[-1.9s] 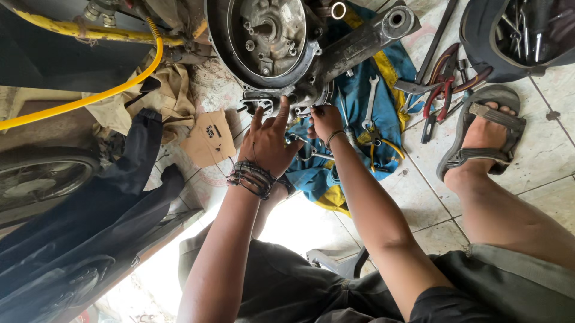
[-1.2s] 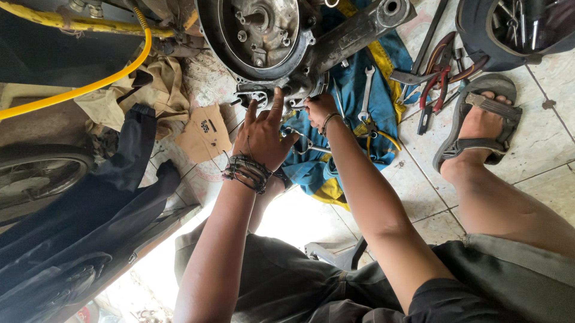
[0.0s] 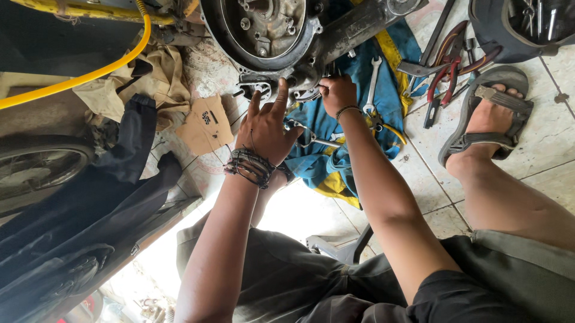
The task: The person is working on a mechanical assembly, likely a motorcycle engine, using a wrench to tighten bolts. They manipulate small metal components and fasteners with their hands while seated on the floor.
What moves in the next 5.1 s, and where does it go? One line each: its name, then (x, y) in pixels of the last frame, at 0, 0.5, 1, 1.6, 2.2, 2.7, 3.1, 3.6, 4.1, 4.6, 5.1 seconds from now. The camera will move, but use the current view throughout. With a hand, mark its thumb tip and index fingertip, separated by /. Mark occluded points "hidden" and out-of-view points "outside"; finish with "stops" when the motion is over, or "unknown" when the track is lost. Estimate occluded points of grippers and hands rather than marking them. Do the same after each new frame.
small metal wrench: (321, 87) (322, 92) (318, 109) (314, 91) (320, 91) (320, 102) (315, 93) (318, 93) (320, 96) (314, 99) (317, 93)
right hand: (322, 88)/(320, 86) (321, 97)/(321, 92) (308, 91)/(309, 93) (310, 91)/(309, 97) (319, 91)/(319, 87) (312, 101)/(313, 100) (309, 93)/(308, 101) (317, 93)/(318, 88) (317, 99)/(318, 98) (310, 94)/(310, 99) (316, 91)/(318, 88)

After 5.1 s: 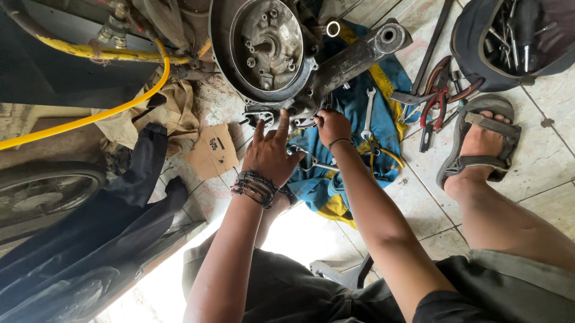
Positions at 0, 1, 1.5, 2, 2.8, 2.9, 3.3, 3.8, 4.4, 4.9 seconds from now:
left hand: (301, 155)/(282, 109) (278, 135)/(256, 111) (268, 125)/(265, 124) (266, 128)/(264, 128) stops
right hand: (316, 118)/(318, 115) (310, 122)/(310, 125) (315, 119)/(318, 117) (319, 122)/(321, 119) (314, 120)/(317, 120) (315, 119)/(318, 118) (318, 121)/(319, 119) (324, 121)/(324, 120) (311, 125)/(309, 130) (317, 119)/(319, 117)

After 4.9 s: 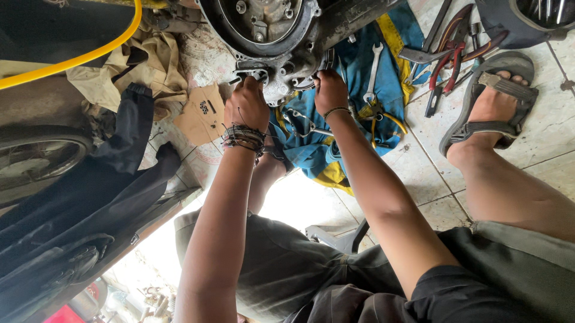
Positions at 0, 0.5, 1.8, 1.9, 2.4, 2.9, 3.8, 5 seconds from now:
small metal wrench: (314, 80) (317, 84) (315, 80) (318, 82) (313, 82) (314, 81) (325, 85) (329, 82)
left hand: (259, 86)/(255, 91) (259, 87)/(257, 91) (259, 86)/(255, 90) (257, 88)/(255, 91) (259, 86)/(256, 90) (258, 85)/(257, 91) (311, 93)/(313, 93) (311, 95)/(308, 93)
right hand: (317, 79)/(319, 76) (317, 85)/(319, 84) (318, 81)/(318, 78) (319, 83)/(320, 80) (309, 82)/(313, 89) (315, 82)/(317, 83) (324, 84)/(324, 85) (327, 83)/(327, 82)

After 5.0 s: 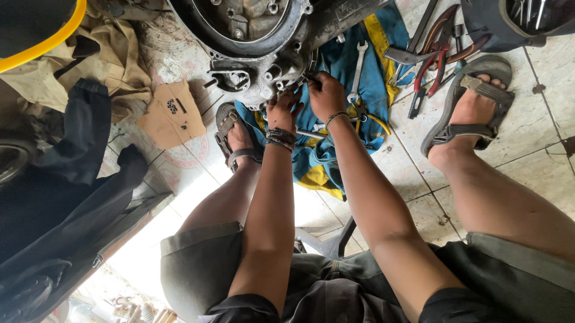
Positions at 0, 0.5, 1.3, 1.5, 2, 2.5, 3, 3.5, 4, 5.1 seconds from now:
small metal wrench: (310, 81) (306, 79) (306, 73) (307, 76) (302, 98) (303, 77) (306, 73) (307, 98) (301, 80) (300, 99)
left hand: (291, 94)/(287, 90) (293, 112)/(296, 103) (243, 35)/(216, 6) (241, 39)/(211, 12) (244, 57)/(214, 25) stops
right hand: (309, 81)/(308, 81) (304, 79)/(303, 78) (306, 73)/(303, 70) (310, 77)/(306, 76) (293, 79)/(291, 85) (300, 76)/(302, 81) (309, 73)/(308, 72) (298, 89)/(296, 86) (299, 83)/(299, 80) (292, 86)/(290, 90)

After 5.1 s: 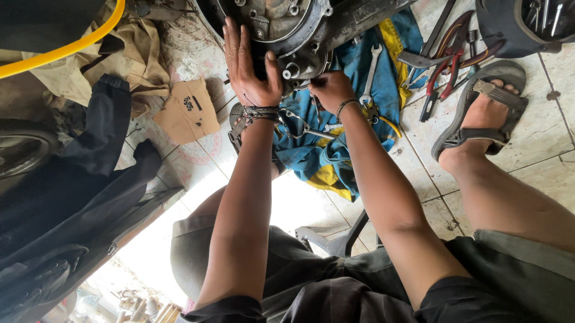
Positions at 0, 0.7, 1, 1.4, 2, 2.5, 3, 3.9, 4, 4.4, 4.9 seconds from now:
small metal wrench: (316, 100) (321, 79) (318, 85) (319, 102) (314, 83) (318, 85) (313, 88) (312, 93) (314, 94) (320, 81) (325, 81)
right hand: (309, 87)/(306, 91) (321, 78)/(321, 78) (318, 89)/(318, 84) (311, 90)/(313, 87) (313, 82)/(314, 83) (317, 86)/(317, 87) (312, 84)/(310, 93) (310, 81)/(303, 83) (309, 81)/(304, 84) (317, 75)/(316, 84) (327, 80)/(331, 93)

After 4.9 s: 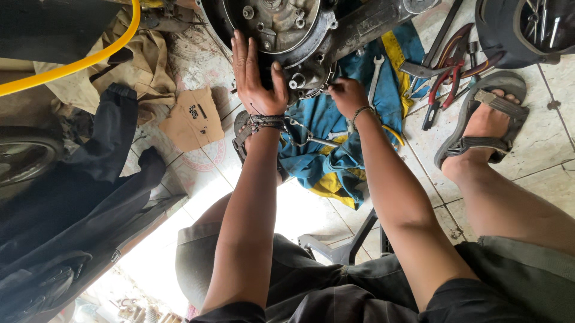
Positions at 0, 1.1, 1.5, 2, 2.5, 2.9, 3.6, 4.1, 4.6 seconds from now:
small metal wrench: (328, 88) (322, 102) (327, 84) (326, 110) (315, 106) (322, 103) (332, 84) (322, 108) (309, 104)
right hand: (330, 87)/(333, 99) (317, 96)/(312, 94) (323, 85)/(318, 85) (320, 99)/(317, 98) (315, 92)/(313, 95) (315, 92)/(314, 95) (331, 88)/(333, 94) (317, 97)/(313, 97) (311, 95)/(312, 94)

